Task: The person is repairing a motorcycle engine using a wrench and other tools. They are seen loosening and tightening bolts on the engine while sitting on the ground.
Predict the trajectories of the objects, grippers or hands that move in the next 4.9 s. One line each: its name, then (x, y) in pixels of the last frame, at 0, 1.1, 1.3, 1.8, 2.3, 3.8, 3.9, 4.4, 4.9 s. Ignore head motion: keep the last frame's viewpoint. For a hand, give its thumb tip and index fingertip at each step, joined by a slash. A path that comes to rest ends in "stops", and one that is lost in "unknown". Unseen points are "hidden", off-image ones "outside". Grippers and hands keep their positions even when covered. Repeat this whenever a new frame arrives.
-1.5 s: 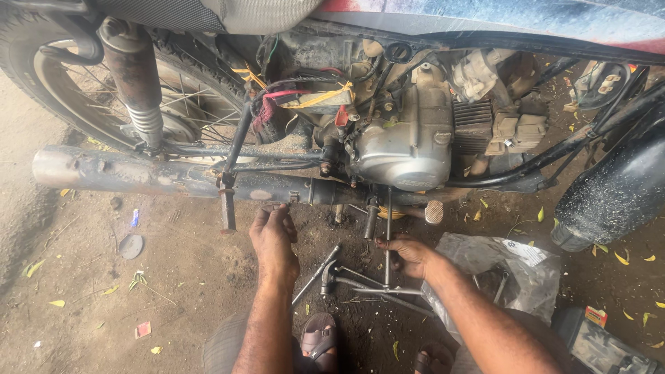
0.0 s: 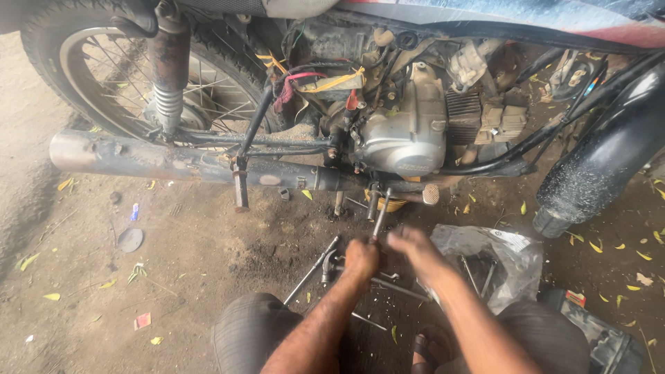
steel T-handle socket wrench: (378, 229) (358, 223) (359, 223) (362, 223) (357, 215) (360, 219) stops
left hand: (374, 244)/(376, 247) (358, 221)/(368, 224) (359, 220)/(368, 222) stops
right hand: (392, 236)/(390, 240) (440, 181)/(412, 167) (437, 181)/(406, 170) (490, 265)/(479, 258) (465, 173)/(431, 173) (456, 170)/(422, 171) (455, 171)/(421, 172) (447, 176)/(423, 176) (447, 197)/(442, 193)

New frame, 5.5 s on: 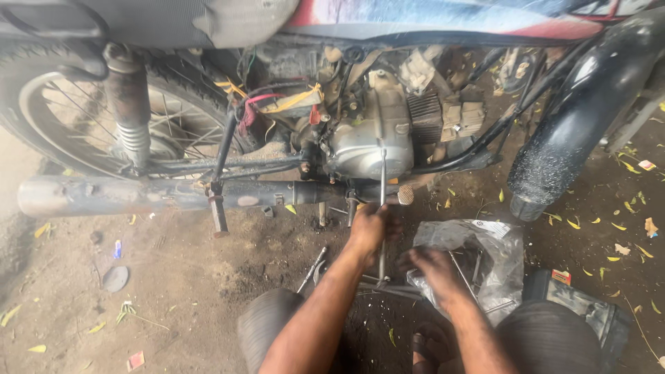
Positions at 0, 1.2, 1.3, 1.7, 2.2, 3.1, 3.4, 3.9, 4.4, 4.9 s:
steel T-handle socket wrench: (382, 216) (378, 209) (381, 208) (382, 208) (381, 208) (381, 211) (379, 210) (409, 238) (528, 257) (444, 228)
left hand: (383, 206)/(388, 206) (376, 185)/(385, 181) (384, 188)/(384, 187) (385, 180)/(389, 178) (385, 182)/(386, 186) (385, 177)/(387, 183) (380, 172)/(379, 175) (378, 143)/(370, 147) (444, 251)/(432, 250) (448, 193)/(446, 196)
right hand: (418, 254)/(413, 255) (381, 234)/(368, 236) (377, 238)/(370, 241) (388, 231)/(375, 233) (391, 226)/(375, 226) (376, 228)/(368, 232) (380, 230)/(373, 229) (399, 253)/(404, 266) (506, 273)/(501, 284) (435, 231)/(437, 244)

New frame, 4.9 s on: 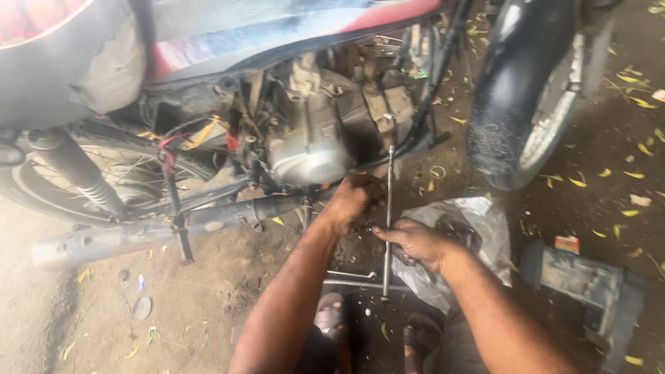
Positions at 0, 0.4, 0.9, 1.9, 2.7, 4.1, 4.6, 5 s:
steel T-handle socket wrench: (389, 223) (361, 198) (358, 190) (365, 191) (361, 186) (360, 192) (339, 224) (316, 239)
left hand: (383, 187)/(387, 188) (358, 160)/(362, 162) (368, 170)/(365, 171) (369, 177)/(371, 192) (382, 202)/(374, 206) (377, 199)/(375, 209) (347, 237)/(353, 244) (327, 251)/(335, 260)
right hand: (377, 228)/(384, 241) (364, 219)/(359, 222) (360, 218)/(357, 214) (394, 235)/(397, 233) (382, 298)/(387, 293) (390, 309)/(390, 304) (367, 150)/(369, 153) (361, 137)/(365, 139)

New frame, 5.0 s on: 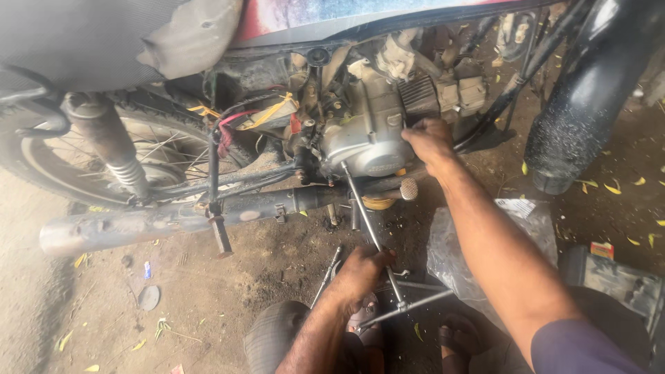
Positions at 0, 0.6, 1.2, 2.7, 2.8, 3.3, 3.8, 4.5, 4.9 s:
steel T-handle socket wrench: (374, 239) (368, 224) (382, 230) (316, 211) stops
left hand: (390, 252)/(394, 261) (385, 233)/(389, 244) (391, 240)/(390, 239) (329, 262)/(342, 259) (351, 264)/(355, 254) (328, 257)/(281, 258) (331, 284)/(294, 257) (334, 259)/(330, 266) (353, 277)/(343, 258)
right hand: (404, 132)/(409, 134) (397, 139)/(399, 146) (484, 245)/(481, 243) (313, 233)/(316, 233) (312, 235)/(317, 235) (311, 228)/(316, 230) (310, 222)/(317, 223) (314, 222)/(314, 225) (313, 216)/(316, 219)

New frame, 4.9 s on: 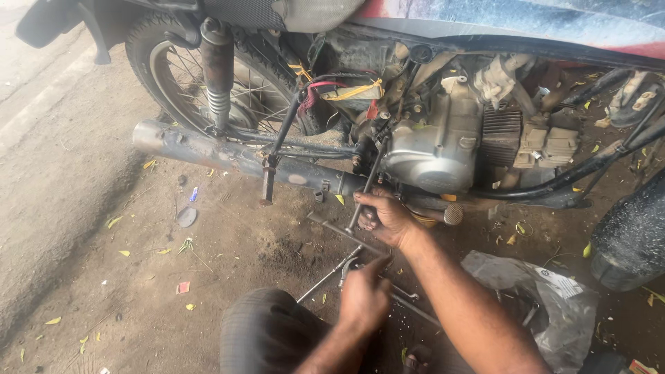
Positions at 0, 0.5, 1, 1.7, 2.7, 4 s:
steel T-handle socket wrench: (366, 190) (365, 189) (366, 184) (364, 209) (361, 327) (361, 327)
left hand: (367, 264)/(366, 243) (362, 265)/(359, 238) (368, 270)/(362, 251) (289, 221)/(290, 205) (388, 134)/(380, 143) (380, 163)/(379, 140)
right hand: (356, 194)/(357, 198) (357, 188)/(363, 191) (357, 183)/(360, 187) (362, 190)/(353, 188) (391, 239)/(394, 244) (506, 319)/(517, 318)

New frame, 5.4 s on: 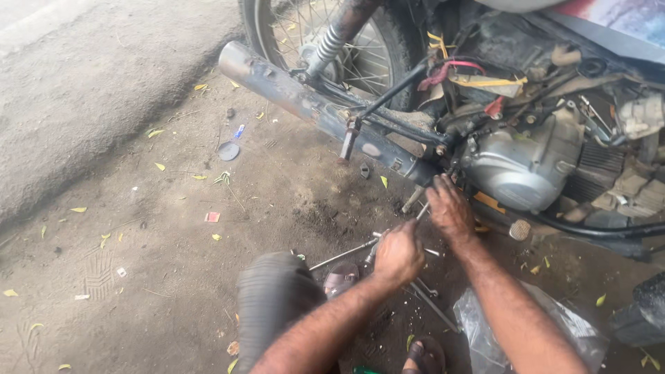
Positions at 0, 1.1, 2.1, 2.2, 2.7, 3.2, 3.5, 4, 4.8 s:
steel T-handle socket wrench: (422, 213) (426, 192) (418, 190) (416, 190) (412, 196) (417, 193) (425, 194) (416, 199) (459, 273)
left hand: (418, 245)/(413, 229) (406, 244)/(414, 230) (412, 231)/(416, 245) (405, 224)/(413, 248) (328, 186)/(349, 195) (324, 180)/(343, 188) (328, 179)/(345, 187) (349, 181)/(358, 189) (448, 160)/(441, 165)
right hand: (434, 196)/(429, 190) (412, 203)/(412, 201) (413, 197)/(405, 193) (410, 203)/(401, 197) (409, 207)/(405, 203) (413, 203)/(408, 198) (410, 200)/(406, 202) (410, 202)/(409, 203) (438, 288)/(449, 302)

